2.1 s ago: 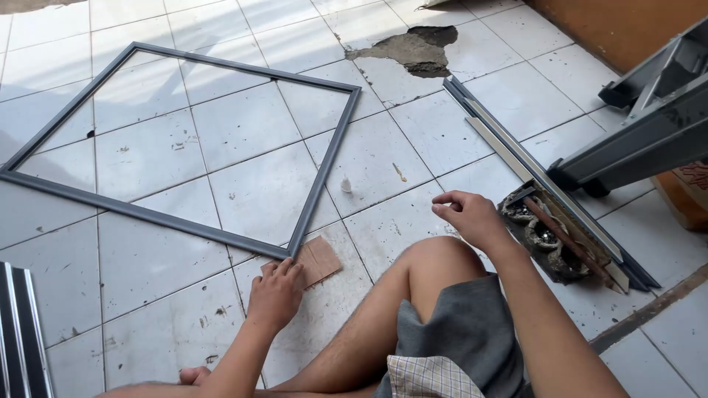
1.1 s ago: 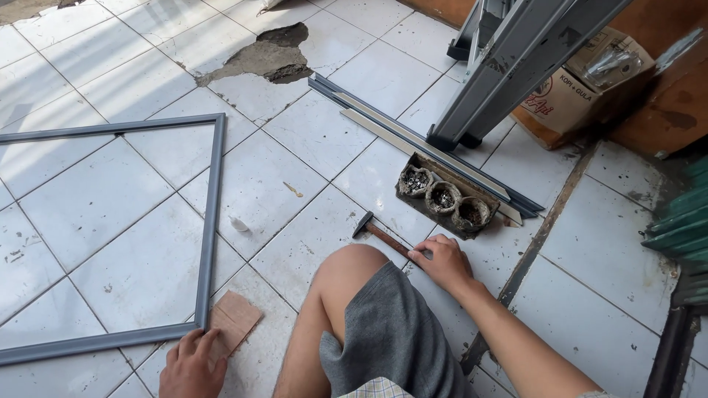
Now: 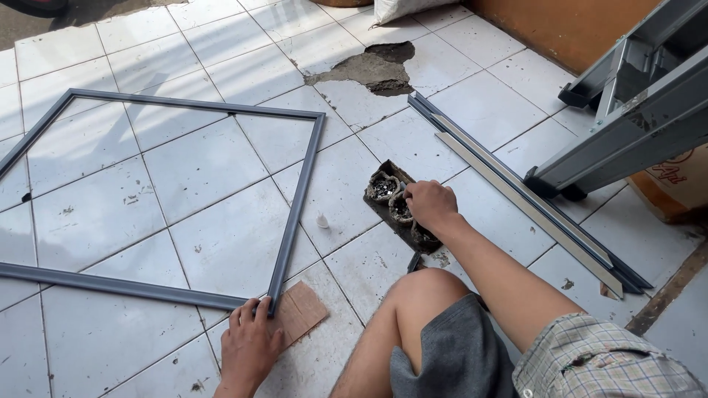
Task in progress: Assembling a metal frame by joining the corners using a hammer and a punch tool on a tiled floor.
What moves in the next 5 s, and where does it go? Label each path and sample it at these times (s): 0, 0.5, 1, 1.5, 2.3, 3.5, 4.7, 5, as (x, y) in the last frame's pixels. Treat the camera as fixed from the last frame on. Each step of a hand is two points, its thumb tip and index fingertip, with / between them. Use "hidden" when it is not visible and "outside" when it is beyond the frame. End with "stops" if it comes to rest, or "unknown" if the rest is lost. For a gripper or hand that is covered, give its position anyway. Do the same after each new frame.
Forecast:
bunch of small nails: hidden hidden hidden (356, 240) (352, 253) stops
left hand: (278, 333)/(264, 300) (279, 333)/(265, 300) (278, 335)/(264, 300) (275, 336)/(261, 301) (235, 367)/(227, 343) (271, 366)/(266, 344) (274, 367)/(267, 348) (275, 375)/(268, 351)
right hand: (411, 200)/(410, 201) (407, 215)/(413, 208) (406, 206)/(407, 204) (358, 245)/(360, 245) (356, 273)/(359, 269) (253, 306)/(247, 307) (257, 314)/(250, 303) (252, 311)/(248, 309)

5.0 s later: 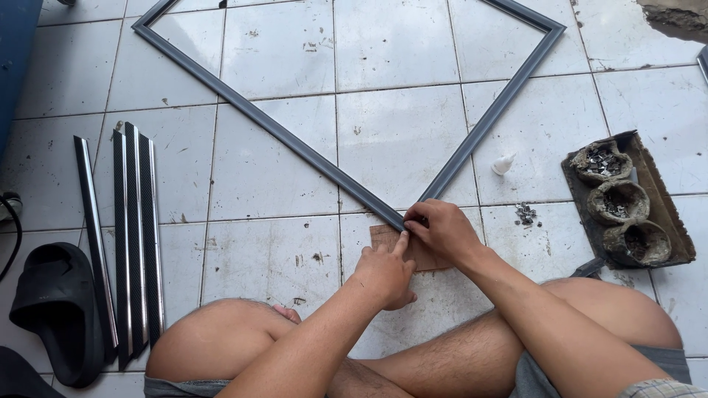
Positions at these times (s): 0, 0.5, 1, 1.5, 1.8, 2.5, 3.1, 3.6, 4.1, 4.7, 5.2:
small wooden-handled hammer: (590, 270) (590, 270) (590, 270) (590, 270) (590, 270) (633, 290) (490, 187) (440, 239) (436, 243) (441, 224) (437, 239)
left hand: (410, 296)/(405, 267) (411, 295)/(406, 266) (411, 296)/(406, 267) (408, 296)/(403, 268) (407, 292)/(410, 263) (406, 288)/(410, 253) (408, 301)/(413, 268) (406, 299)/(409, 269) (412, 313)/(393, 281) (415, 316)/(389, 288) (414, 316)/(388, 287)
right hand: (411, 225)/(407, 220) (412, 224)/(409, 220) (413, 223)/(411, 220) (423, 211)/(423, 204) (576, 219)/(569, 207) (662, 323)/(665, 316) (481, 200)/(473, 191) (435, 249)/(429, 225) (425, 249)/(410, 224) (436, 234)/(429, 208) (425, 245)/(412, 223)

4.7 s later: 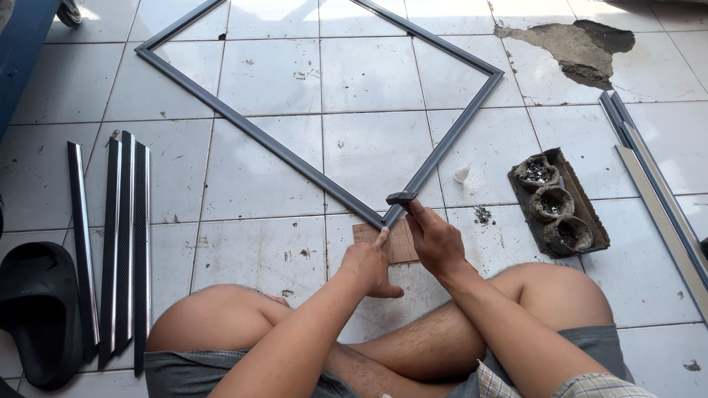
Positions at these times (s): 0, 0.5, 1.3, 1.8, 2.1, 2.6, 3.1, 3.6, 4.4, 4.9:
small wooden-handled hammer: (414, 216) (411, 230) (407, 220) (407, 228) (407, 229) (410, 233) (413, 233) (437, 212) (454, 233) (454, 233)
left hand: (396, 291)/(372, 272) (395, 291)/(371, 272) (396, 291)/(373, 272) (395, 288)/(371, 271) (395, 289)/(371, 270) (399, 290)/(374, 272) (399, 290)/(374, 269) (398, 291)/(377, 271) (400, 269)/(394, 262) (376, 261)/(367, 239)
right hand: (412, 216)/(406, 195) (403, 227)/(391, 211) (404, 221)/(397, 199) (401, 227)/(391, 208) (400, 226)/(390, 211) (403, 229)/(396, 214) (408, 229)/(398, 215) (437, 219)/(437, 203) (502, 223)/(506, 227) (482, 221)/(488, 222)

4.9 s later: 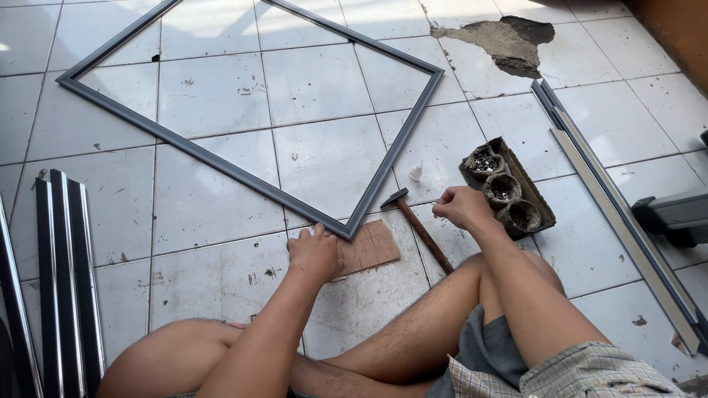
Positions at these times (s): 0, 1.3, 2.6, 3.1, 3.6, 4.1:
left hand: (340, 265)/(329, 245) (339, 272)/(328, 229) stops
right hand: (436, 212)/(442, 213) (347, 231)/(345, 227) stops

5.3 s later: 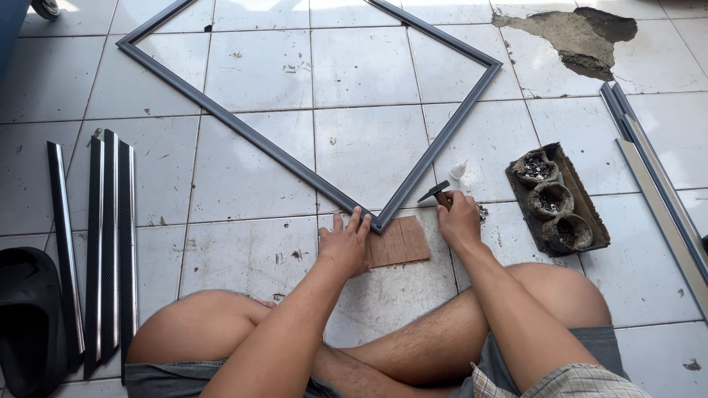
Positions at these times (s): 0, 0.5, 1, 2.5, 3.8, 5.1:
small wooden-handled hammer: (447, 206) (409, 237) (410, 233) (406, 221) (407, 234) (425, 253)
left hand: (367, 266)/(365, 218) (366, 262)/(365, 218) (355, 253)/(364, 220) (355, 252)/(365, 222) (358, 254)/(364, 222) (371, 251)/(367, 222)
right hand: (439, 209)/(447, 198) (392, 235)/(395, 227) (385, 225)/(388, 227) (383, 212)/(394, 213) (378, 223)/(389, 224) (405, 268)/(399, 263)

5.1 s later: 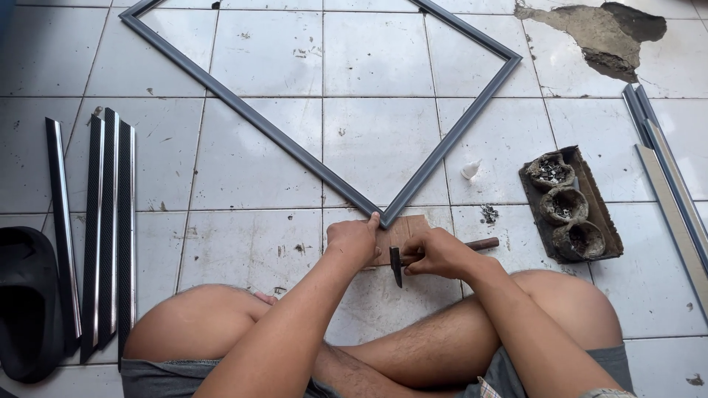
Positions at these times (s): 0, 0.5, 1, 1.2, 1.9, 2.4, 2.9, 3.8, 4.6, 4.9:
gray rectangular frame: (322, 57) (327, 55) (330, 56) (336, 58) (400, 46) (353, 33) (312, 38) (417, 43) (368, 71) (370, 67)
small wooden-handled hammer: (434, 254) (424, 270) (432, 274) stops
left hand: (377, 248)/(375, 217) (381, 239)/(378, 218) (373, 236)/(371, 209) (384, 235)/(384, 210) (298, 187)/(308, 160) (342, 151)/(359, 158) (286, 172)/(248, 173) (349, 182)/(330, 184) (357, 224)/(364, 214) (367, 217)/(372, 215)
right hand: (413, 269)/(407, 263) (409, 273)/(406, 264) (392, 235)/(400, 242) (409, 194)/(410, 211) (479, 151)/(465, 147) (406, 182)/(386, 172) (421, 175)/(415, 177) (416, 187)/(424, 185) (403, 253)/(404, 233) (400, 247)/(403, 227)

